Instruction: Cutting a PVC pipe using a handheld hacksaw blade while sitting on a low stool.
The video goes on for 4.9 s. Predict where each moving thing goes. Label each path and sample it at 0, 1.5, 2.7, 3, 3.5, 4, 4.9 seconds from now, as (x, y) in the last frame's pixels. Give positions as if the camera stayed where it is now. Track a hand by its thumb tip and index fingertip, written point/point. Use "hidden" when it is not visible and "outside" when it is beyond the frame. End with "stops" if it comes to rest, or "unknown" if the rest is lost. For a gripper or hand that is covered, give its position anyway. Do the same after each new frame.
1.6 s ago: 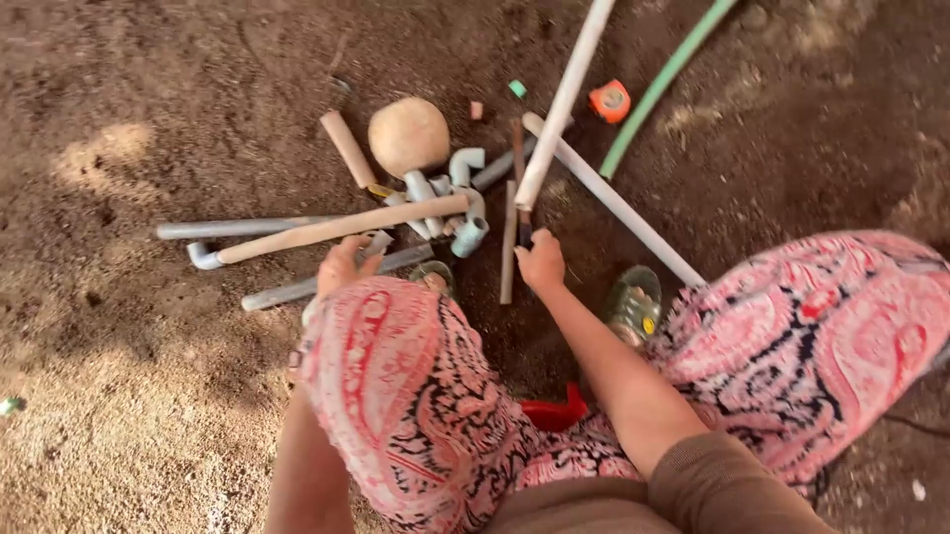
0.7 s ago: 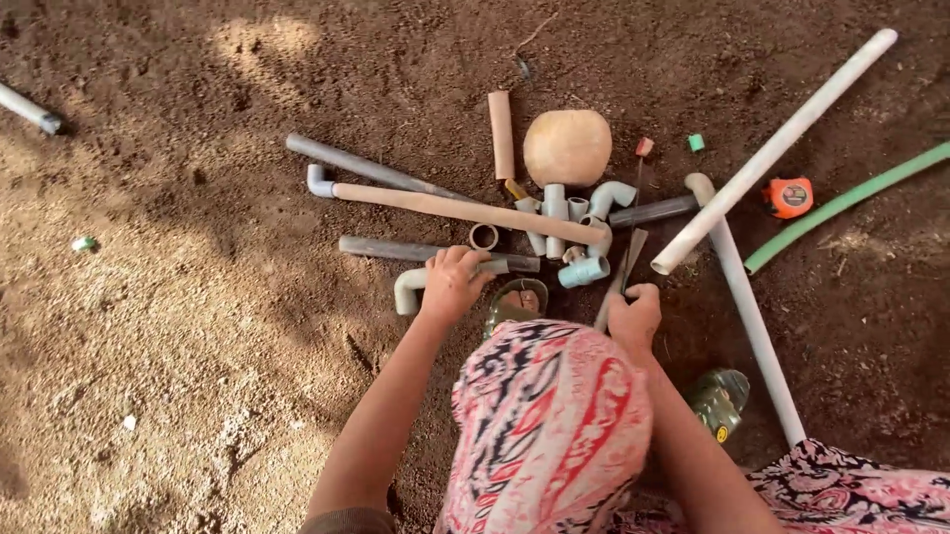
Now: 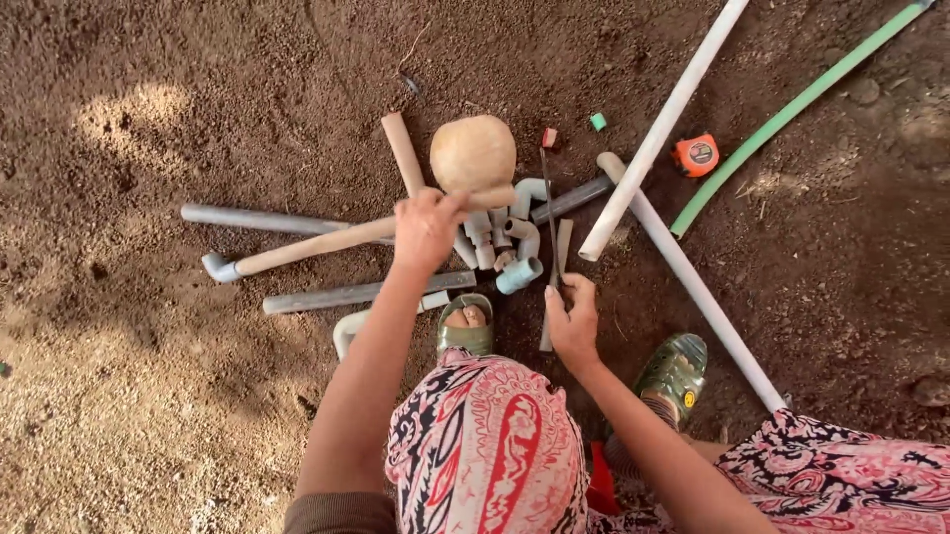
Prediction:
hacksaw blade: (551, 223) (549, 153) (522, 164) (530, 165) (514, 164) (529, 165) (513, 178)
long tan pipe with grey elbow: (364, 233) (349, 200) (346, 198) (359, 263) stops
short tan pipe: (402, 153) (402, 153) (402, 153) (402, 153) (404, 152) (465, 143) (452, 162)
left hand: (467, 211)/(465, 196) (475, 170)/(473, 138) (496, 164)/(480, 136) (491, 233)/(484, 224) (415, 153)/(386, 144) (464, 154)/(465, 148) (478, 134)/(467, 142)
right hand: (553, 286)/(566, 276) (557, 213)/(560, 194) (540, 226)/(539, 202) (545, 220)/(544, 198) (533, 227)/(536, 208) (541, 214)/(541, 196) (529, 230)/(526, 211)

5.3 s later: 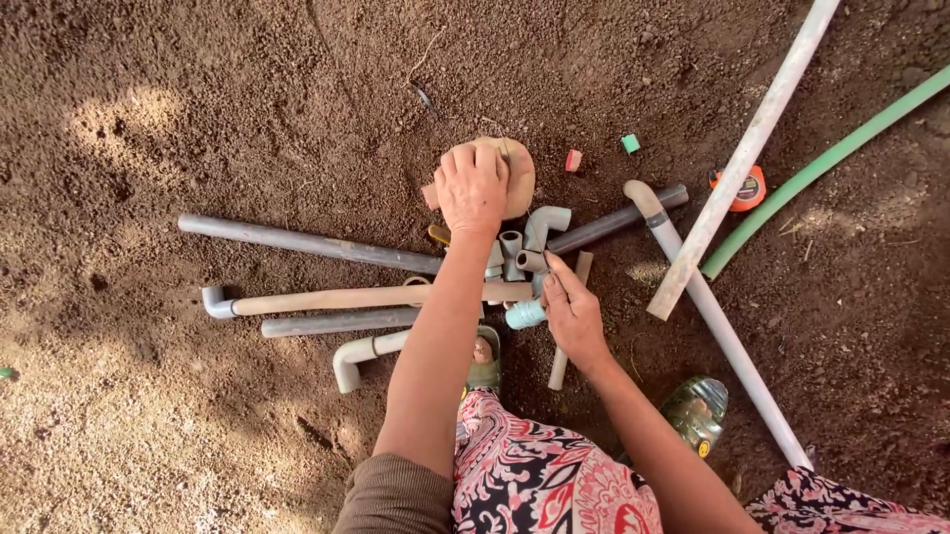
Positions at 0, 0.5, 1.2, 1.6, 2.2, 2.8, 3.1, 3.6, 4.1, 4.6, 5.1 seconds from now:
hacksaw blade: (534, 220) (581, 100) hidden hidden (579, 207) (554, 228) (548, 236) (541, 233) (544, 228) (536, 228) (516, 177)
short tan pipe: (468, 187) (468, 184) (469, 185) (473, 189) (458, 199) (455, 218) (465, 191) (469, 185) (469, 183) (507, 167) (507, 165)
left hand: (498, 154)/(485, 165) (496, 152)/(485, 166) (500, 154)/(487, 158) (500, 157)/(486, 166) (489, 178)/(478, 176) (471, 232)/(454, 202) (498, 187)/(488, 175) (495, 153)/(483, 163) (486, 169)/(460, 177) (496, 152)/(483, 164) (494, 154)/(480, 166)
right hand: (551, 282)/(548, 256) (560, 163)/(575, 161) (645, 180)/(659, 201) unknown

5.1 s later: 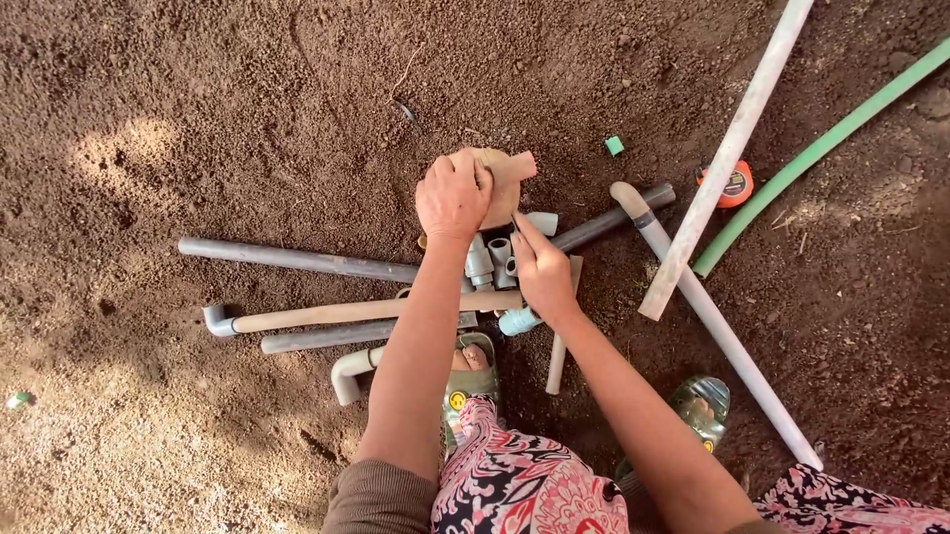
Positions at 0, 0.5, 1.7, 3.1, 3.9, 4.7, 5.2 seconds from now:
hacksaw blade: (502, 185) (496, 180) (506, 207) (482, 148) (493, 170) (507, 202) (481, 138)
right hand: (518, 240)/(519, 215) (520, 257)/(521, 230) (535, 294)/(535, 264) (500, 211)/(506, 180) (518, 242)/(522, 216) (537, 290)/(539, 260) (501, 209)/(510, 179)

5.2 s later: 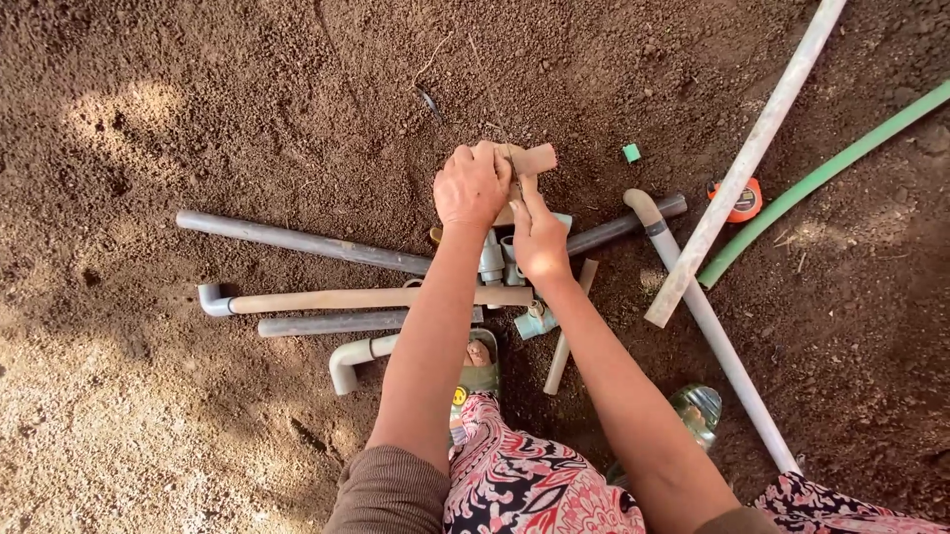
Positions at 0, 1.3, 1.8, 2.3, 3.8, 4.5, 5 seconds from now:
hacksaw blade: (503, 133) (519, 184) (509, 162) (515, 174) (510, 163) (523, 202) (500, 130)
right hand: (518, 206)/(527, 176) (535, 269)/(540, 239) (524, 227)/(531, 200) (536, 265)/(541, 235) (529, 236)/(535, 206) (545, 287)/(549, 258) (516, 204)/(524, 172)

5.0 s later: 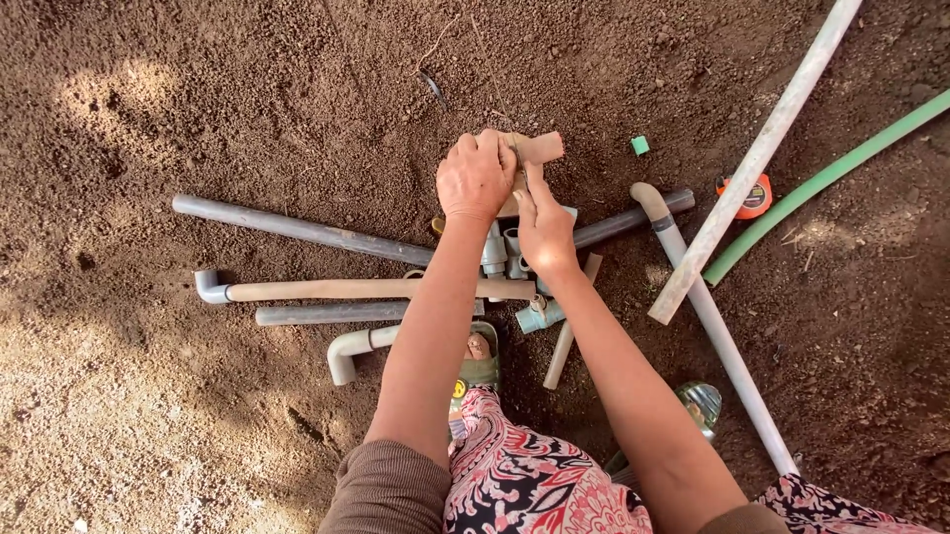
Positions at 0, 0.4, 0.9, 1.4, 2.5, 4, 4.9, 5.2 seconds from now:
hacksaw blade: (508, 119) (529, 193) (508, 127) (531, 195) (530, 195) (503, 123) (507, 129) (516, 149)
right hand: (522, 196)/(531, 163) (547, 279)/(552, 247) (524, 202)/(533, 172) (549, 286)/(553, 254) (553, 288)/(558, 256) (520, 195)/(529, 164) (524, 203)/(533, 172) (531, 226)/(539, 198)

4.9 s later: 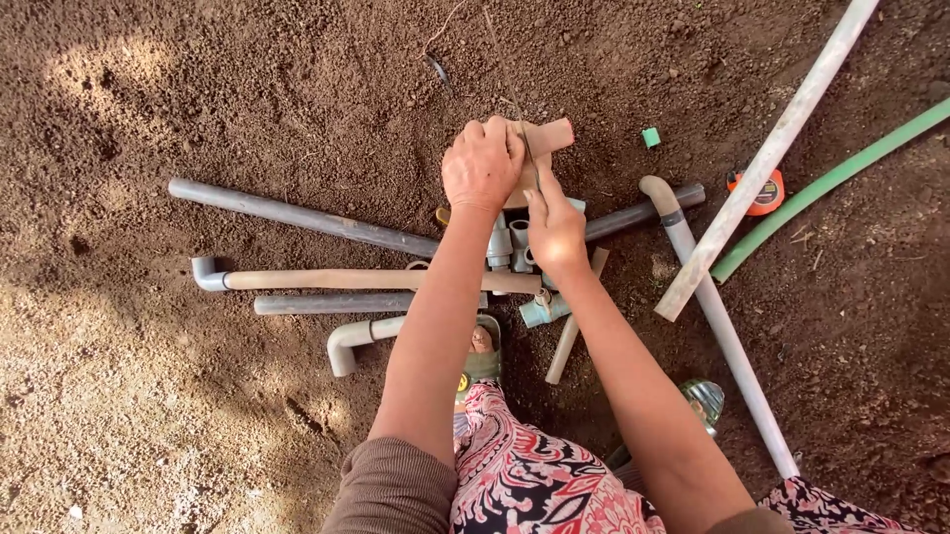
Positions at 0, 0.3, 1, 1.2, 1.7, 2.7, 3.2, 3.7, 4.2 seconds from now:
hacksaw blade: (518, 116) (526, 137) (522, 128) (515, 112) (540, 183) (539, 187) (515, 110) (538, 185) (515, 111)
right hand: (533, 195)/(544, 162) (539, 219)/(548, 189) (536, 209)/(547, 179) (530, 192)/(542, 160) (559, 286)/(565, 254) (556, 291)/(563, 256) (527, 184)/(539, 151) (557, 285)/(562, 252) (530, 185)/(541, 154)

